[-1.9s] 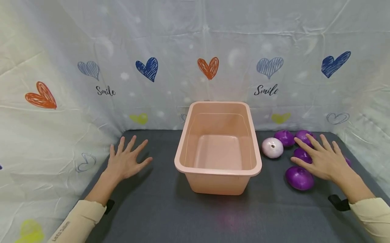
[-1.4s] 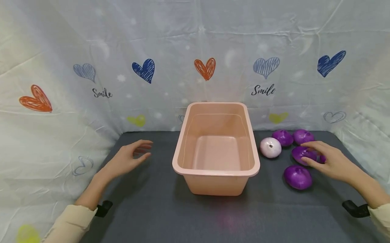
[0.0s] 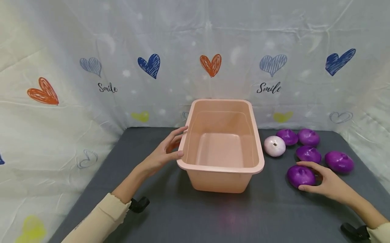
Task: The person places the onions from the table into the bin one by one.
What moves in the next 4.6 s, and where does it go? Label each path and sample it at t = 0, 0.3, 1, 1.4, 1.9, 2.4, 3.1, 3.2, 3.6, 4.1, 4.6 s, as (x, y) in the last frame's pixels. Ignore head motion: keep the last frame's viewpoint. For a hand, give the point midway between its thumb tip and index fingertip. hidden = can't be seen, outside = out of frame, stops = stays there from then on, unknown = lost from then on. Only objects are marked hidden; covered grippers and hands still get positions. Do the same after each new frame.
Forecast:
purple onion: (301, 176) (304, 176) (301, 144) (289, 133) (268, 121) (250, 122) (220, 147) stops
right hand: (283, 173) (286, 171) (287, 142) (275, 130) (255, 119) (239, 119) (262, 127) (267, 129) (286, 137) (303, 143) (321, 150)

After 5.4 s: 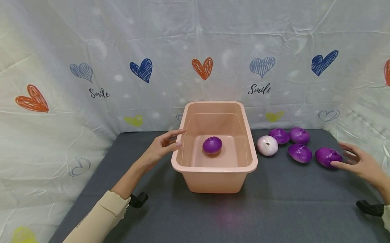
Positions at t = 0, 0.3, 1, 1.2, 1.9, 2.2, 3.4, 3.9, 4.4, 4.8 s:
purple onion: (328, 158) (329, 157) (330, 158) (332, 154) (316, 146) (304, 142) (263, 123) (245, 123) (218, 167) (218, 167)
right hand: (318, 150) (313, 152) (314, 153) (316, 150) (303, 141) (292, 137) (254, 120) (236, 121) (230, 122) (244, 125)

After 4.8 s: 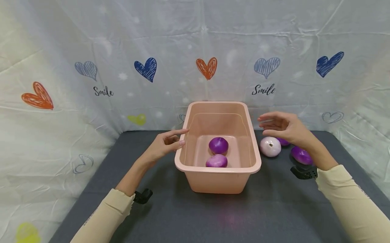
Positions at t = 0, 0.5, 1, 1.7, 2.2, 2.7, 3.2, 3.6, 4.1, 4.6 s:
purple onion: (302, 155) (302, 155) (302, 155) (302, 155) (304, 155) (303, 155) (304, 154) (306, 152) (307, 146) (299, 138)
right hand: (248, 125) (266, 134) (282, 140) (298, 147) (295, 150) (286, 151) (289, 150) (291, 148) (292, 143) (285, 135)

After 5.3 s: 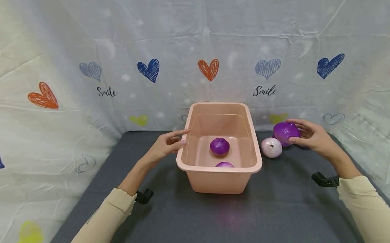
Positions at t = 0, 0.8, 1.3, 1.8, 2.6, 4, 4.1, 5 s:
purple onion: (286, 132) (276, 122) (259, 119) (245, 119) (204, 154) stops
right hand: (273, 130) (263, 120) (246, 117) (233, 118) (251, 123) (265, 144) (264, 144) (257, 146)

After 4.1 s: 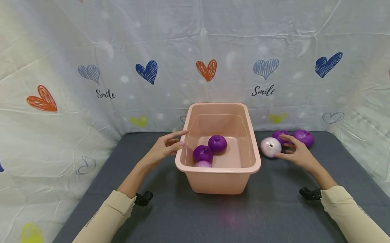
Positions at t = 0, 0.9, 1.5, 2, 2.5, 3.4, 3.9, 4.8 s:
white and purple onion: (271, 147) (270, 147) (270, 146) (274, 146) (281, 143) (283, 128) (274, 121) (246, 117)
right hand: (263, 144) (256, 146) (256, 145) (260, 144) (268, 143) (271, 127) (262, 119) (236, 116)

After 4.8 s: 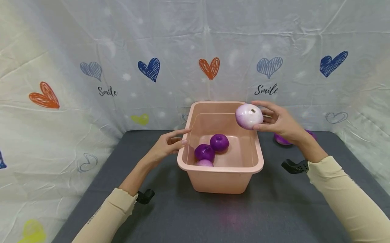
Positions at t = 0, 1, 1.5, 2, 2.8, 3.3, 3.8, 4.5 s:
white and purple onion: (249, 116) (228, 166) stops
right hand: (239, 115) (256, 125) (273, 130) (284, 134) (299, 135) (294, 134) (292, 136) (287, 136)

